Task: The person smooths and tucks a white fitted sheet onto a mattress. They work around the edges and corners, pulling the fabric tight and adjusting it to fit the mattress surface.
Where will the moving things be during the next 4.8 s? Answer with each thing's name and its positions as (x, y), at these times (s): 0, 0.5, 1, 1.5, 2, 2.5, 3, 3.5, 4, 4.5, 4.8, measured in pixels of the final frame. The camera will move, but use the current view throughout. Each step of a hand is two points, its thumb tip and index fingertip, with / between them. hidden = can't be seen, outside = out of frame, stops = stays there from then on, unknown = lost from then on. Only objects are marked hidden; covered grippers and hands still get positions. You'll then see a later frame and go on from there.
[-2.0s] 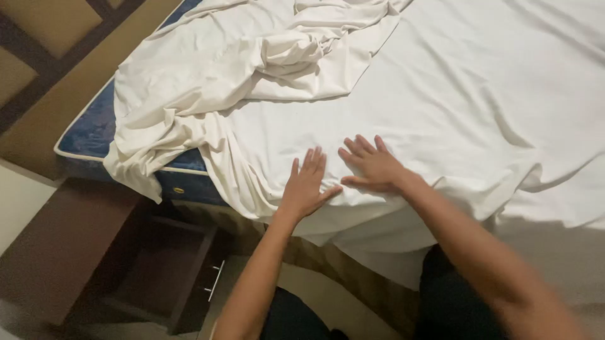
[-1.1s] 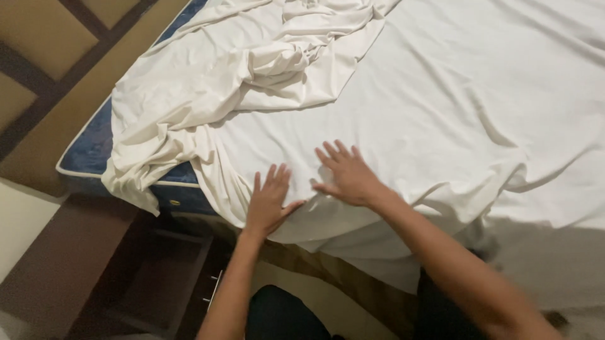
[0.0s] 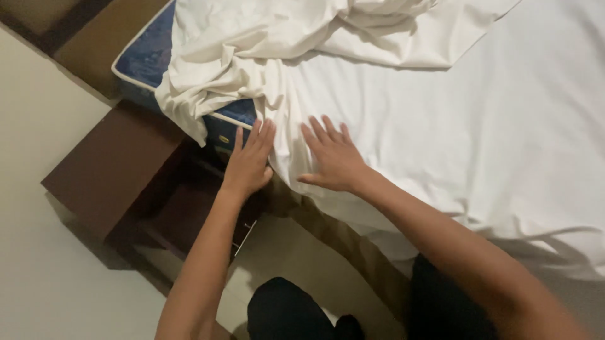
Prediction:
white fitted sheet: (454, 132) (429, 138) (443, 140) (431, 143) (443, 130) (459, 125) (445, 127) (440, 128) (447, 116) (453, 107) (445, 104)
left hand: (266, 167)/(272, 124) (275, 165)/(276, 126) (271, 160)/(281, 137) (272, 165)/(279, 124) (276, 157)/(281, 135) (276, 154)/(278, 131) (268, 151)/(274, 131) (270, 154)/(274, 122) (311, 127)/(303, 102) (306, 122)/(304, 115) (303, 127)/(300, 110)
right hand: (300, 180)/(304, 124) (277, 170)/(280, 131) (297, 157)/(286, 136) (292, 164)/(291, 126) (296, 161)/(286, 131) (301, 152)/(290, 129) (298, 146)/(285, 126) (294, 140)/(292, 109) (308, 120)/(309, 98) (315, 122)/(313, 110) (318, 127)/(320, 96)

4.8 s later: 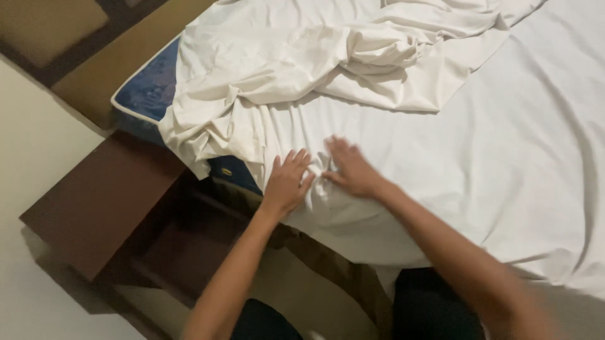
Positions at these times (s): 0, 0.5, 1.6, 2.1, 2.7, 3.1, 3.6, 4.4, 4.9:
white fitted sheet: (458, 165) (455, 178) (451, 155) (435, 101) outside outside outside (397, 68) (397, 68)
crumpled off-white flat sheet: (340, 52) (340, 52) (340, 52) (340, 52) (340, 52) (340, 52) (340, 52) (340, 52) (320, 20)
left hand: (309, 173)/(306, 156) (317, 170)/(308, 149) (322, 171)/(310, 143) (318, 152)/(304, 132) (371, 168)/(353, 144) (380, 150)/(358, 120) (350, 168)/(338, 145) (300, 160)/(292, 138) (288, 151)/(277, 120)
right hand: (324, 175)/(328, 143) (324, 168)/(325, 149) (324, 180)/(333, 150) (323, 162)/(332, 133) (368, 173)/(367, 150) (394, 139)/(390, 105) (388, 151)/(384, 115) (338, 158)/(333, 131) (320, 144)/(302, 122)

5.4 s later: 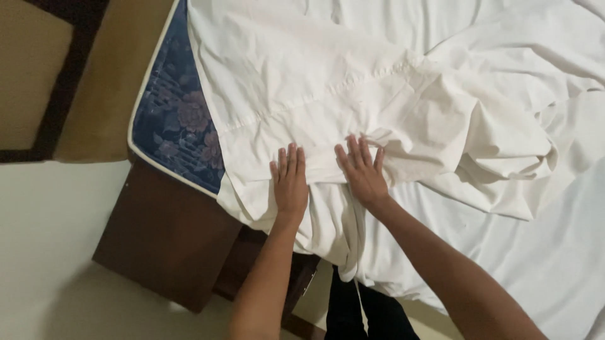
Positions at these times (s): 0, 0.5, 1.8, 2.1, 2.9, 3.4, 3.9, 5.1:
white fitted sheet: (501, 250) (501, 250) (441, 251) (433, 243) (418, 252) (408, 245) (394, 232) (337, 205)
crumpled off-white flat sheet: (425, 99) (462, 96) (433, 138) stops
left hand: (297, 172)/(298, 147) (449, 117)/(446, 74) (307, 246)/(312, 198) (316, 243)/(315, 200) (300, 231)/(311, 206) (285, 210)/(300, 197) (243, 214)/(252, 193) (269, 205)/(246, 189)
right hand: (350, 168)/(339, 145) (411, 136)/(419, 113) (305, 258)/(319, 199) (305, 253)/(322, 196) (296, 228)/(316, 202) (295, 217)/(305, 193) (257, 217)/(261, 189) (269, 214)/(250, 176)

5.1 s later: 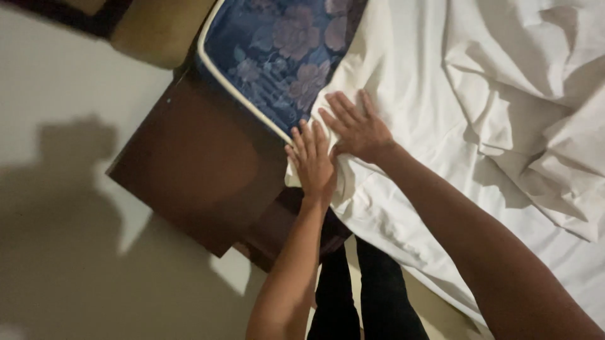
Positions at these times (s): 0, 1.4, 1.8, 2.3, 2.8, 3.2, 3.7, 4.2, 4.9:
white fitted sheet: (435, 151) (411, 173) (400, 164) (397, 140) (399, 173) (442, 100) stops
left hand: (329, 147)/(311, 123) (281, 156)/(253, 139) (288, 140)/(259, 124) (283, 136)/(268, 121) (271, 112)/(259, 102) (324, 167)/(304, 152) (346, 208)/(320, 191) (463, 322)/(431, 296) outside/(496, 334)
right hand: (332, 156)/(321, 108) (294, 130)/(277, 100) (291, 135)/(274, 103) (287, 127)/(273, 105) (283, 102)/(271, 90) (321, 148)/(311, 117) (341, 190)/(328, 157) (470, 332)/(450, 296) outside/(518, 318)

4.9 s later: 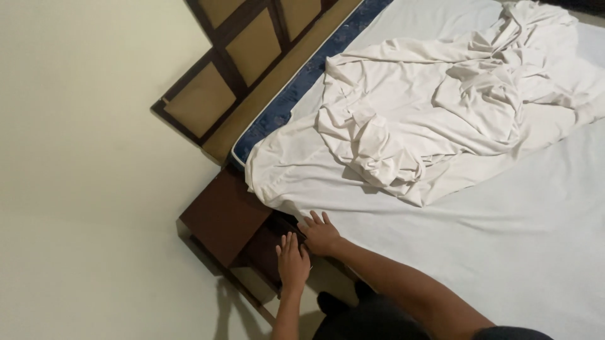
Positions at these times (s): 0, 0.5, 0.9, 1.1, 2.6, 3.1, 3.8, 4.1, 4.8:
crumpled off-white flat sheet: (444, 113) (444, 113) (444, 113) (444, 113) (444, 113) (444, 113) (365, 163) (363, 158) (356, 151)
left hand: (302, 246)/(294, 234) (305, 250)/(299, 238) (331, 272)/(327, 261) (342, 273)/(339, 263) (387, 265)/(380, 249) (370, 236)/(362, 217) (354, 190)/(355, 173) (356, 193)/(356, 179) (324, 239)/(324, 223)
right hand: (304, 246)/(300, 224) (307, 248)/(304, 227) (332, 268)/(332, 247) (346, 271)/(345, 250) (392, 265)/(388, 236) (379, 233)/(375, 206) (362, 197)/(360, 175) (359, 191)/(358, 177) (342, 243)/(333, 220)

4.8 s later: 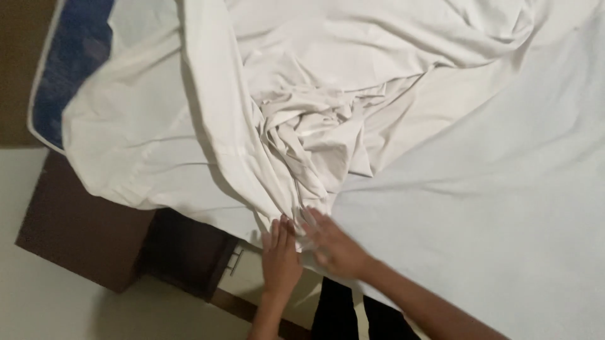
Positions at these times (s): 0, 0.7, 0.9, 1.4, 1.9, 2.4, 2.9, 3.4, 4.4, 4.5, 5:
crumpled off-white flat sheet: (331, 99) (302, 135) (293, 136) (266, 148) (277, 139) (274, 160) (280, 185) (272, 200) (270, 216) (265, 212) (264, 202)
left hand: (293, 245)/(287, 221) (302, 147)/(294, 121) (298, 152)/(292, 128) (304, 167)/(293, 147) (338, 245)/(326, 221) (335, 226)/(314, 198) (326, 233)/(321, 216) (322, 246)/(298, 225) (305, 237)/(298, 212) (309, 237)/(299, 212) (338, 268)/(330, 246)
right hand: (324, 251)/(304, 222) (312, 155)/(311, 127) (305, 151)/(307, 118) (313, 165)/(303, 138) (353, 245)/(326, 215) (329, 223)/(307, 199) (324, 227)/(307, 211) (325, 229)/(314, 222) (316, 235)/(298, 210) (318, 225)/(299, 208) (350, 256)/(329, 242)

